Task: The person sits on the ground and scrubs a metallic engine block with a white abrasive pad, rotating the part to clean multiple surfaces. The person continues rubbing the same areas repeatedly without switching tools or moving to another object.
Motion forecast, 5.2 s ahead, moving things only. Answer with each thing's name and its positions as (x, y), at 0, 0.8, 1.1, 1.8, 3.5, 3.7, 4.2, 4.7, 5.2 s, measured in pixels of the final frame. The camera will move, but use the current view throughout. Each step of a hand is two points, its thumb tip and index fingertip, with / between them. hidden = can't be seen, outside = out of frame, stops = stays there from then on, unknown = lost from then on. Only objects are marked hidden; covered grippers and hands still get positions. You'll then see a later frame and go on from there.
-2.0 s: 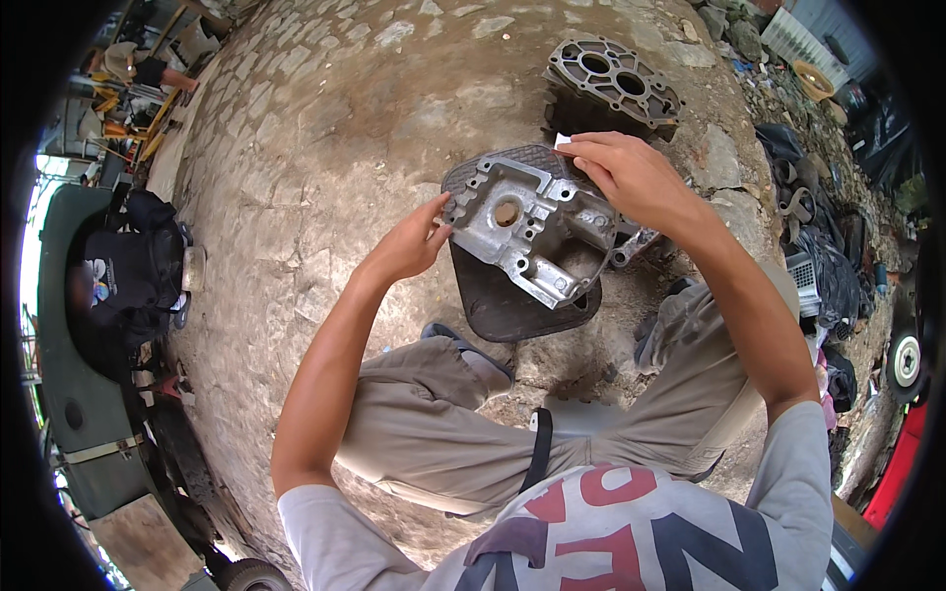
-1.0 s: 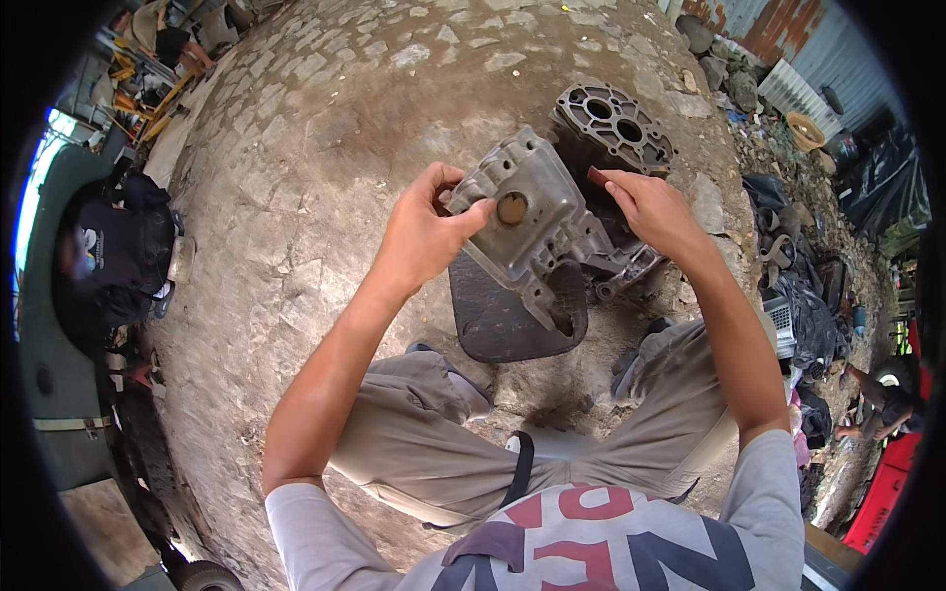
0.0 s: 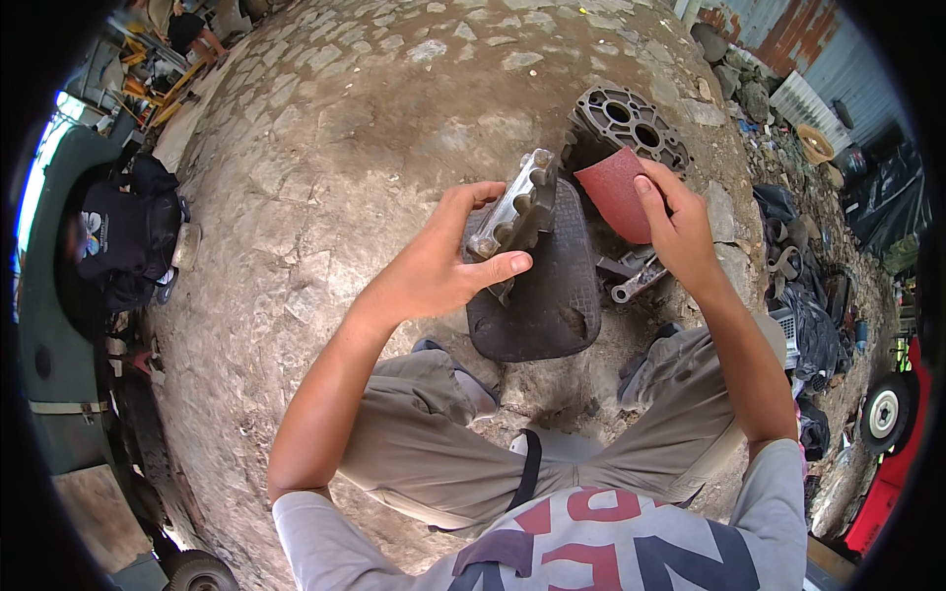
silver cast metal engine cover: (517, 216) (536, 187) (525, 179) (504, 235) (524, 249) (516, 254) (510, 248) (519, 238) (524, 243)
red sandpaper sheet with white backing: (618, 195) (610, 255) (607, 242) (580, 203) (572, 192) (560, 214) (556, 206) (568, 168) (556, 186)
left hand: (528, 266)/(500, 185) (582, 300)/(595, 240) (584, 284)/(578, 255) (510, 278)/(492, 178) (544, 296)/(537, 182) (544, 295)/(539, 178) (542, 290)/(541, 177) (535, 287)/(534, 181) (530, 282)/(536, 192)
right hand: (640, 180)/(632, 161) (612, 285)/(602, 260) (603, 291)/(609, 209) (581, 206)/(564, 163) (596, 242)/(560, 217) (586, 256)/(551, 234) (582, 247)/(549, 225) (592, 205)/(567, 178) (565, 236)/(540, 204)

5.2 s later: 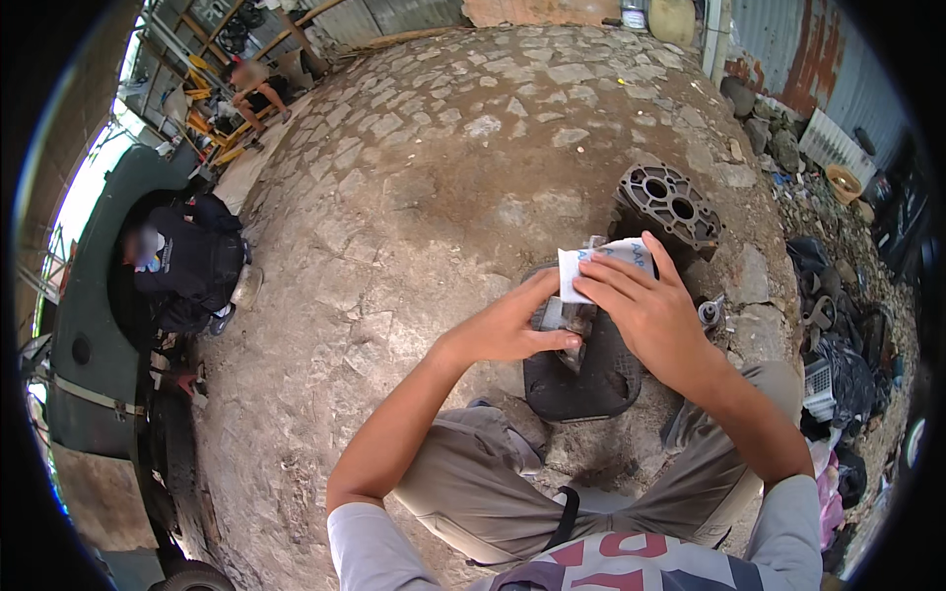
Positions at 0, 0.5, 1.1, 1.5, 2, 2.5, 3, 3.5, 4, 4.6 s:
left hand: (576, 347)/(583, 271) (573, 348)/(583, 277) (576, 347)/(582, 275) (573, 348)/(581, 273) (596, 355)/(583, 267) (594, 351)/(581, 264) (602, 349)/(585, 261) stops
right hand: (606, 308)/(586, 283) (604, 316)/(585, 291) (604, 304)/(588, 278) (608, 308)/(586, 277) (612, 298)/(585, 264) (611, 297)/(585, 264) (610, 298)/(588, 260) (610, 296)/(590, 261) (609, 295)/(588, 261) (616, 305)/(596, 269)

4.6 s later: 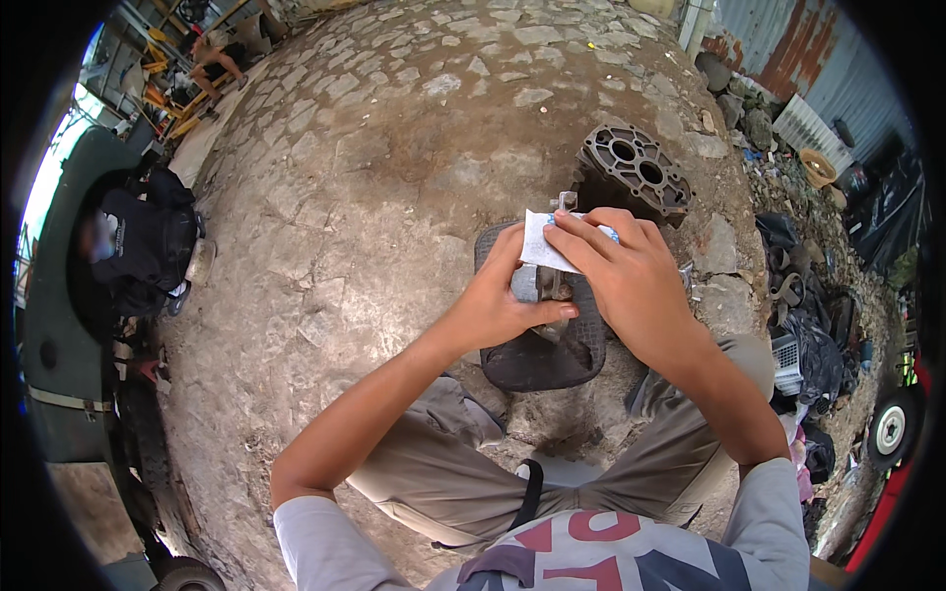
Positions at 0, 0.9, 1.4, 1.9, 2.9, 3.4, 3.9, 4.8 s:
silver cast metal engine cover: (547, 281) (552, 267) (548, 271) (560, 273) (547, 255) (546, 256) (546, 254) (545, 264)
red sandpaper sheet with white backing: (559, 241) (564, 223) (559, 228) (571, 228) (597, 216) (616, 200) (613, 182) (615, 184)
left hand: (571, 315)/(553, 224) (576, 315)/(557, 224) (568, 313)/(557, 224) (580, 313)/(563, 224) (570, 306)/(547, 209) (561, 317)/(547, 217) (561, 328)/(541, 204) (501, 209)/(556, 191)
right hand: (581, 268)/(559, 228) (593, 261)/(566, 223) (586, 259)/(562, 221) (596, 260)/(573, 219) (633, 245)/(607, 207) (642, 228)/(604, 190) (610, 214)/(580, 176) (606, 225)/(586, 198)

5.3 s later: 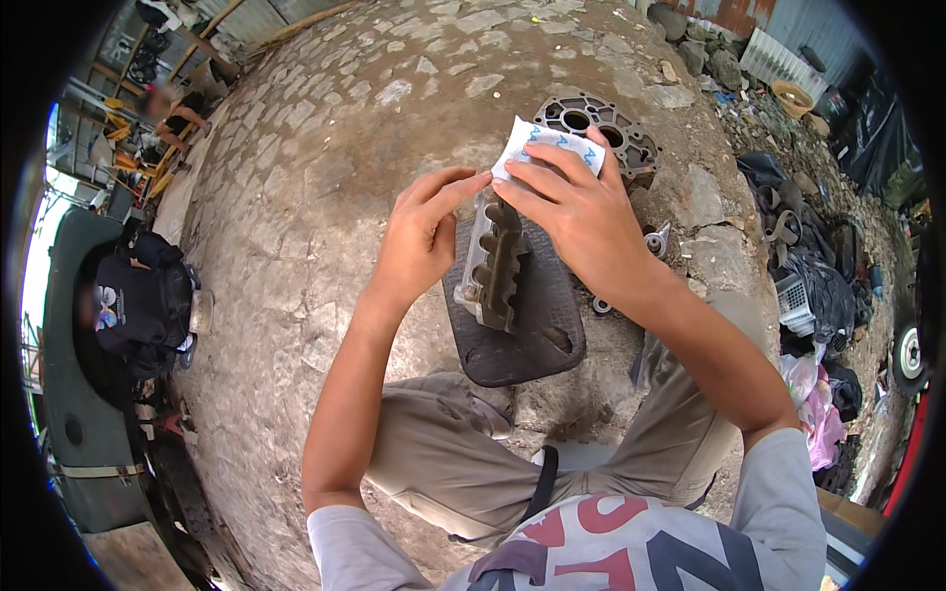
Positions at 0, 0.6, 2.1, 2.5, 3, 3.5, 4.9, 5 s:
silver cast metal engine cover: (492, 260) (498, 264) (501, 280) (506, 281) (504, 277) (507, 283) (484, 282) (489, 282)
red sandpaper sheet with white backing: (542, 155) (549, 166) (504, 249) (496, 254) (496, 245) (501, 243) (493, 233) (497, 235)
left hand: (439, 214)/(486, 181) (444, 217)/(491, 176) (449, 268)/(460, 218) (471, 301)/(471, 262) (469, 298)/(469, 266) (468, 299)/(466, 267) (504, 336)/(489, 211) (508, 335)/(492, 209)
right hand: (536, 211)/(509, 185) (533, 217)/(515, 192) (540, 262)/(485, 242) (538, 277)/(482, 256) (527, 280)/(474, 257) (540, 266)/(476, 269) (548, 270)/(476, 268) (548, 272)/(476, 267)

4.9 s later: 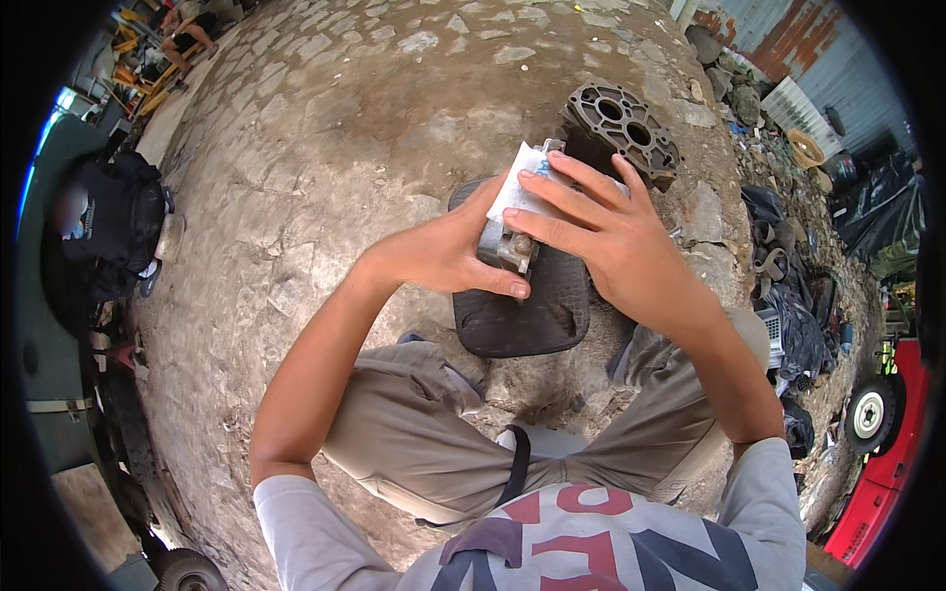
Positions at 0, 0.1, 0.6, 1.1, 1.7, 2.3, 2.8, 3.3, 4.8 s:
silver cast metal engine cover: (513, 239) (518, 241) (519, 242) (520, 242) (520, 243) (518, 244) (516, 245) (531, 247) (517, 246)
red sandpaper sheet with white backing: (541, 189) (545, 192) (525, 189) (540, 190) (535, 192) (513, 184) (518, 184) (541, 191) (529, 188)
left hand: (526, 301)/(530, 167) (530, 301)/(534, 166) (534, 304)/(538, 177) (537, 299)/(534, 170) (540, 301)/(542, 180) (531, 302)/(524, 215) (530, 302)/(529, 199) (540, 301)/(542, 188) (514, 276)/(520, 186)
right hand: (587, 241)/(518, 221) (587, 243)/(518, 220) (574, 239)/(507, 216) (584, 235)/(515, 213) (580, 238)/(510, 212) (558, 234)/(495, 205) (572, 232)/(503, 206) (589, 239)/(523, 210) (578, 238)/(519, 208)

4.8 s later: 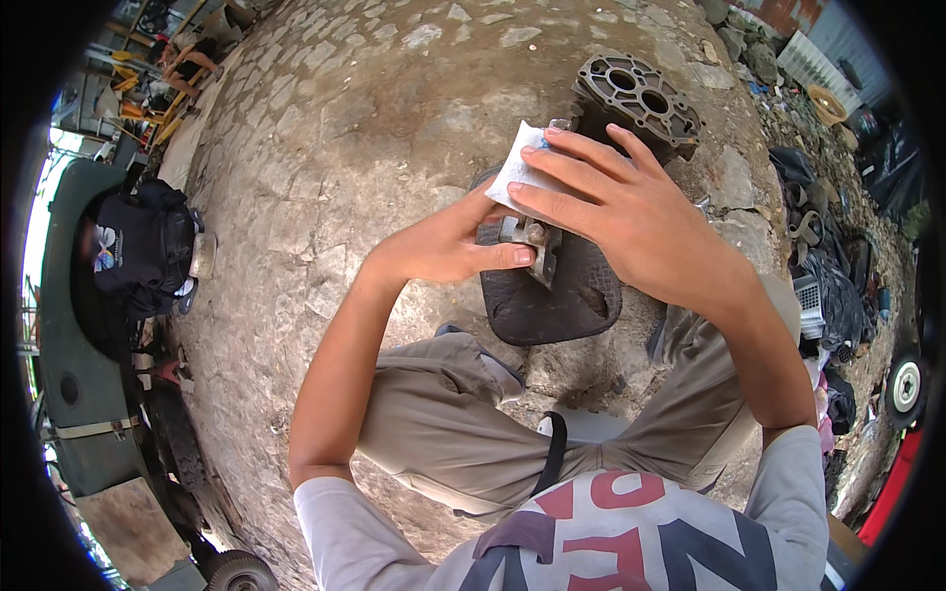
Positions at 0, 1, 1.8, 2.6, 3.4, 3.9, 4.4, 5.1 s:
left hand: (532, 264)/(532, 170) (506, 247)/(508, 220) (504, 257)/(512, 201) (512, 252)/(512, 204) (508, 252)/(510, 204) (505, 254)/(505, 212) (496, 259)/(510, 220) (521, 258)/(518, 206)

